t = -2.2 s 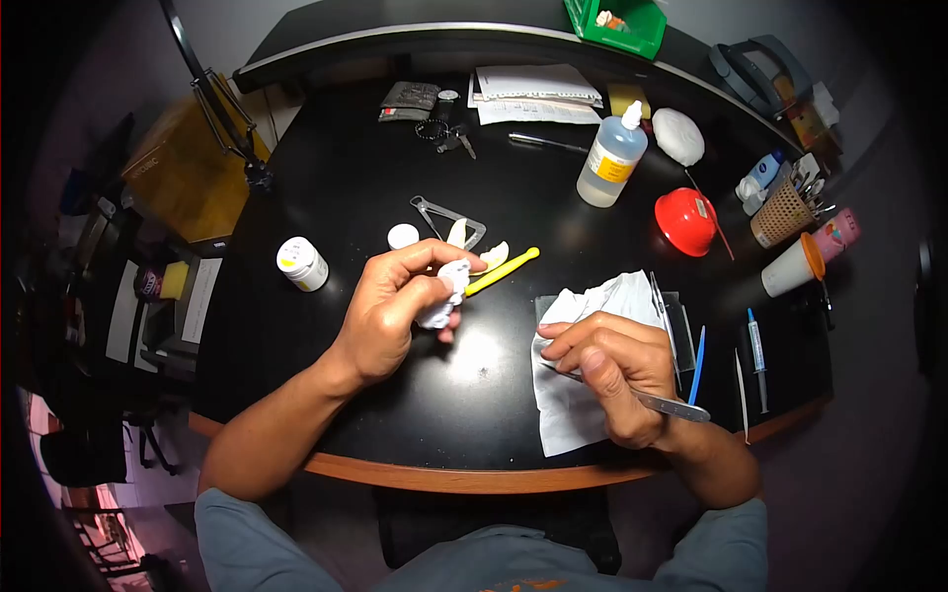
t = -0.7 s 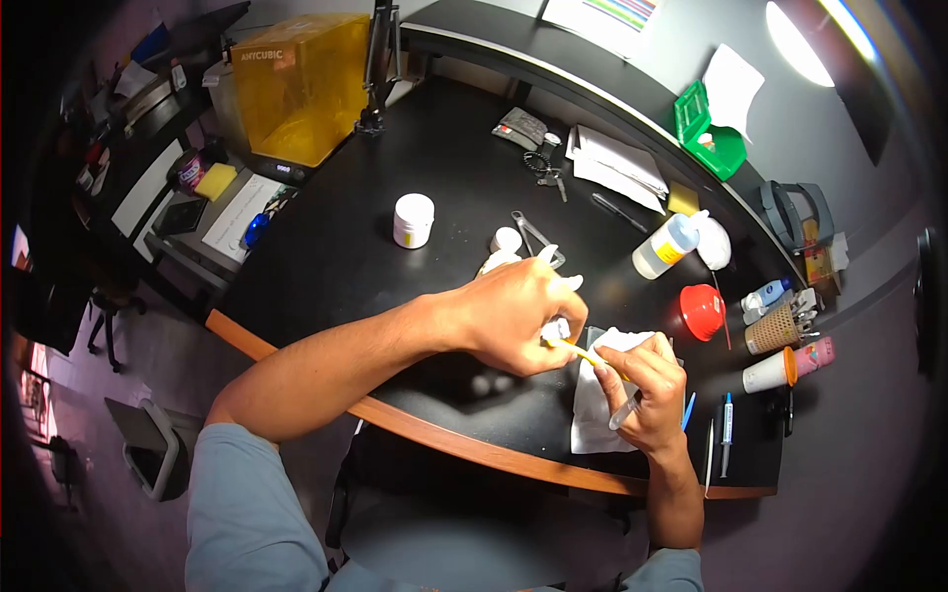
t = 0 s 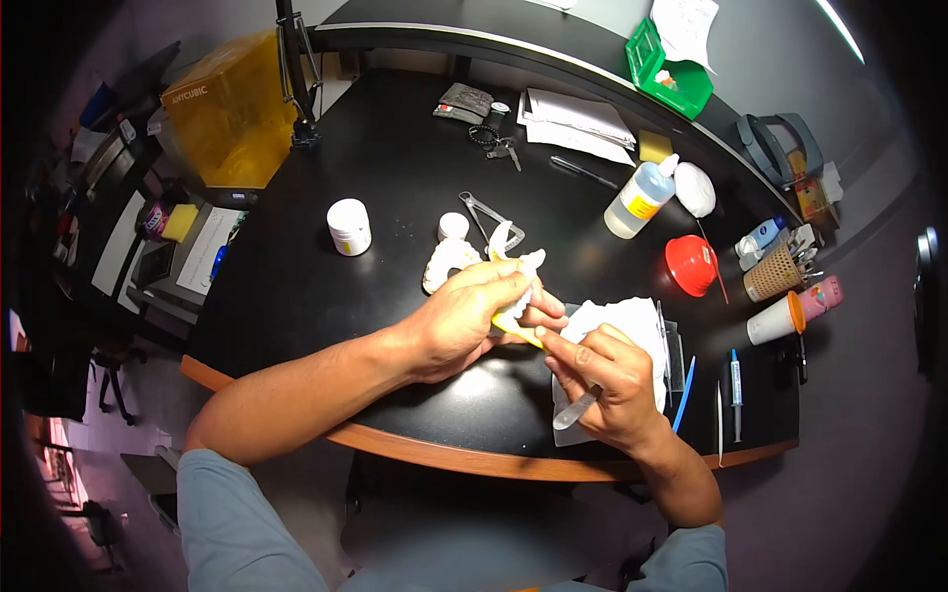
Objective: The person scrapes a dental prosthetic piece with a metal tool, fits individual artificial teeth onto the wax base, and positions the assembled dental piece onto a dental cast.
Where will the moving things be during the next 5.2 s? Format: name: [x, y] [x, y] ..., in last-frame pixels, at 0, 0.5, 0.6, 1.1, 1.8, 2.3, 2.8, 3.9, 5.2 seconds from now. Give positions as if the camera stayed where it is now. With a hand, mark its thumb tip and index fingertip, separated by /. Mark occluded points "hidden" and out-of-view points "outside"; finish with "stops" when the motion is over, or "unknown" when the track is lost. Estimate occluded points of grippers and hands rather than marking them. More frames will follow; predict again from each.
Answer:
white dental model piece: [517, 303] [511, 309] [511, 314] [504, 313] [484, 258] [485, 277] [520, 276] [570, 345] [555, 341]
yellow toothbrush: [535, 340] [537, 344] [536, 344] [547, 341] [520, 412] [535, 389] [518, 410] [504, 432] [504, 432]
metal carving tool: [584, 403] [584, 409] [584, 410] [590, 407] [565, 452] [565, 435] [568, 442] [610, 400] [646, 384]
left hand: [522, 266]/[541, 300] [521, 273]/[536, 312] [518, 277]/[531, 319] [517, 271]/[536, 310] [491, 210]/[505, 260] [493, 237]/[506, 277] [508, 239]/[528, 263] [545, 349]/[551, 340] [556, 357]/[562, 317]
right hand: [550, 367]/[542, 338] [545, 367]/[542, 334] [545, 366]/[542, 334] [554, 367]/[552, 332] [546, 424]/[533, 394] [548, 411]/[536, 375] [546, 419]/[542, 390] [582, 364]/[590, 331] [668, 385]/[609, 353]

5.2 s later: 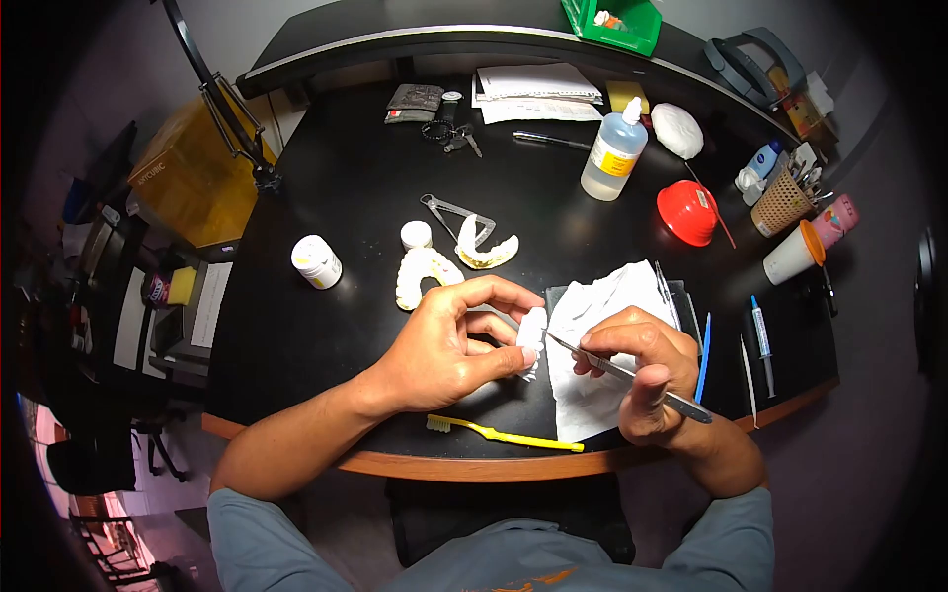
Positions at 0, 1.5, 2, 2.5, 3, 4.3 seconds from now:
metal carving tool: [628, 377] [619, 395] [622, 392] [618, 397] [615, 404] [610, 398]
left hand: [532, 357]/[536, 309] [525, 364]/[544, 316] [525, 369]/[550, 315] [527, 368]/[543, 318] [530, 370]/[539, 317] [530, 377]/[549, 319]
right hand: [650, 379]/[585, 344] [573, 375]/[577, 369] [575, 371]/[584, 369] [575, 371]/[582, 371] [571, 372]/[580, 373] [570, 375]/[574, 372]

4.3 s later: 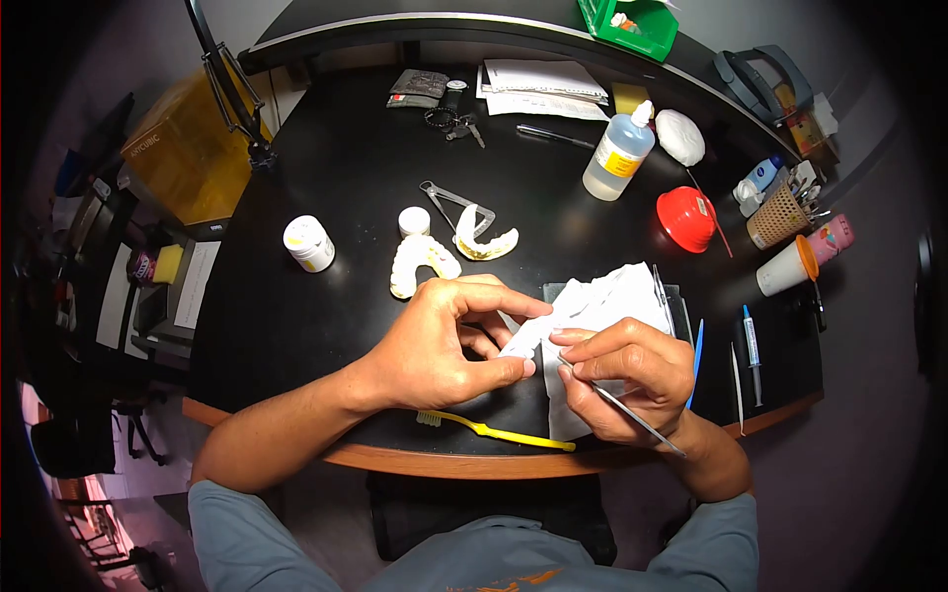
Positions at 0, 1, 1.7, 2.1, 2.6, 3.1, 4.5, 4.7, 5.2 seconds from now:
metal carving tool: [610, 398] [620, 398] [614, 399] [614, 400] [613, 399] [612, 408] [619, 410] [625, 411] [617, 408]

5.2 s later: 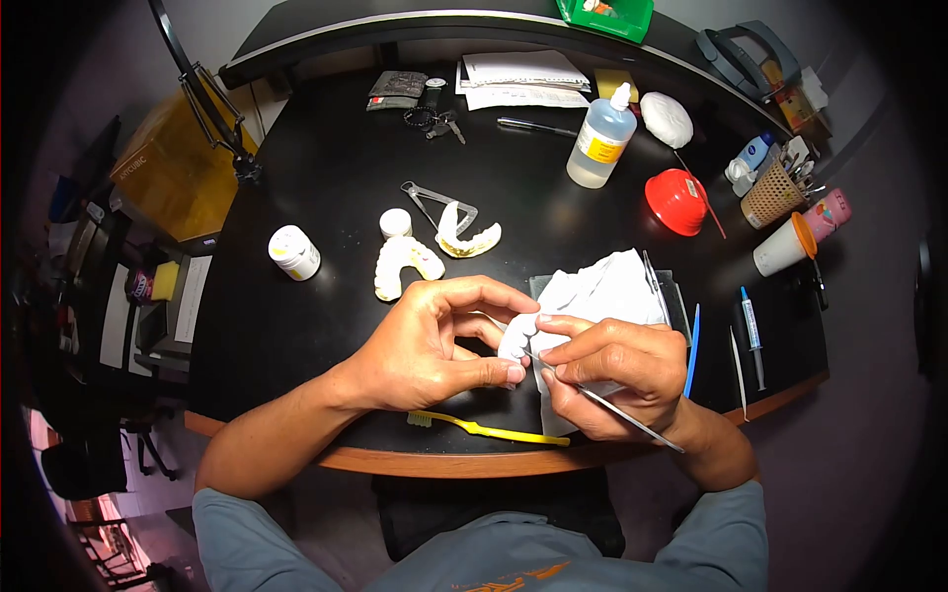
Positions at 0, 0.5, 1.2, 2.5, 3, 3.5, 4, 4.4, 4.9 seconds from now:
white dental model piece: [515, 340] [515, 348] [512, 349] [502, 356] [501, 356] [519, 348] [525, 350] [525, 347] [518, 339]
left hand: [516, 375]/[532, 309] [509, 374]/[532, 315] [509, 380]/[530, 322] [502, 390]/[522, 338] [499, 389]/[521, 338] [511, 375]/[533, 317] [519, 366]/[539, 314] [518, 364]/[539, 309] [518, 366]/[532, 306]
right hand: [556, 374]/[559, 369] [561, 370]/[568, 371] [561, 370]/[570, 368] [546, 391]/[552, 385] [547, 388]/[553, 381] [564, 372]/[574, 369] stops

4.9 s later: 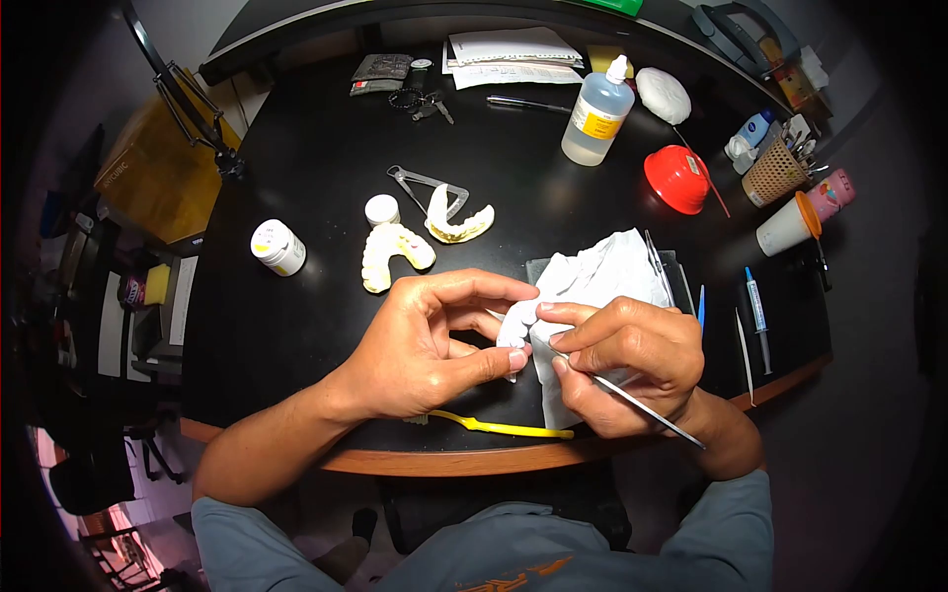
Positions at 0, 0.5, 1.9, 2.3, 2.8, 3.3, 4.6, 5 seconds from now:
white dental model piece: [515, 330] [515, 334] [510, 337] [502, 328] [490, 330] [487, 331] [494, 327] [506, 325]
metal carving tool: [619, 394] [620, 394] [622, 386] [615, 393] [607, 403] [601, 399] [613, 400] [619, 386]
left hand: [517, 360]/[530, 294] [516, 369]/[524, 305] [518, 371]/[524, 307] [505, 354]/[520, 300] [495, 349]/[511, 311] [494, 349]/[507, 314] [506, 349]/[515, 315] [512, 339]/[525, 317]
right hand: [565, 360]/[578, 364] [561, 363]/[576, 363] [566, 362]/[580, 359] [558, 355]/[569, 356] [558, 365]/[562, 362] [552, 372]/[555, 363] [561, 369]/[573, 365] [565, 355]/[581, 353]

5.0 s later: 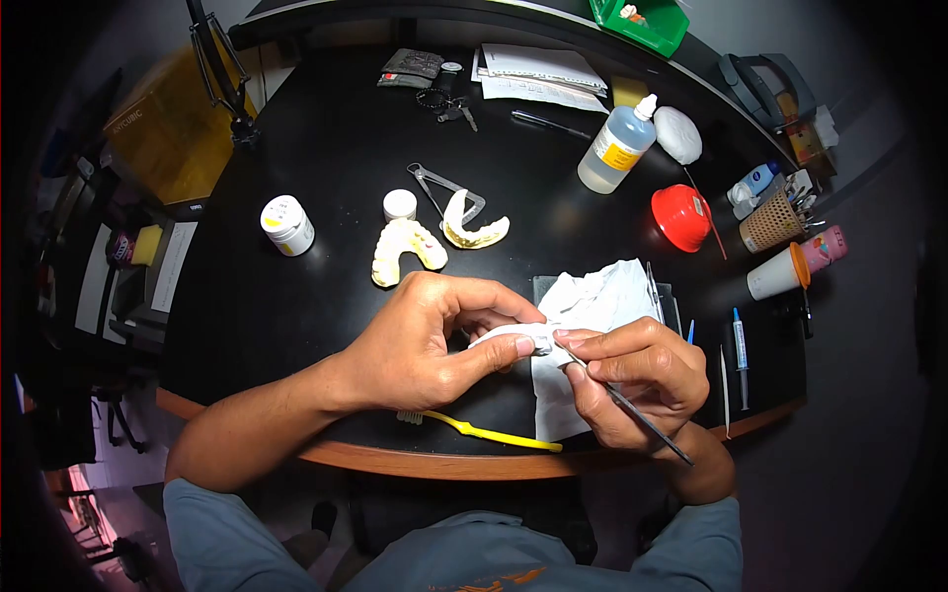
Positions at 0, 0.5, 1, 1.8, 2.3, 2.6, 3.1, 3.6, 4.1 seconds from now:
metal carving tool: [622, 403] [625, 403] [611, 416] [612, 421] [613, 418] [620, 412] [630, 407] [623, 419] [624, 407]
right hand: [574, 369]/[592, 369] [576, 371]/[592, 367] [565, 380]/[575, 375] [564, 385]/[579, 383] [565, 386]/[576, 383] [568, 380]/[588, 381] [578, 378]/[602, 384] [575, 387]/[592, 388] [576, 373]/[592, 372]

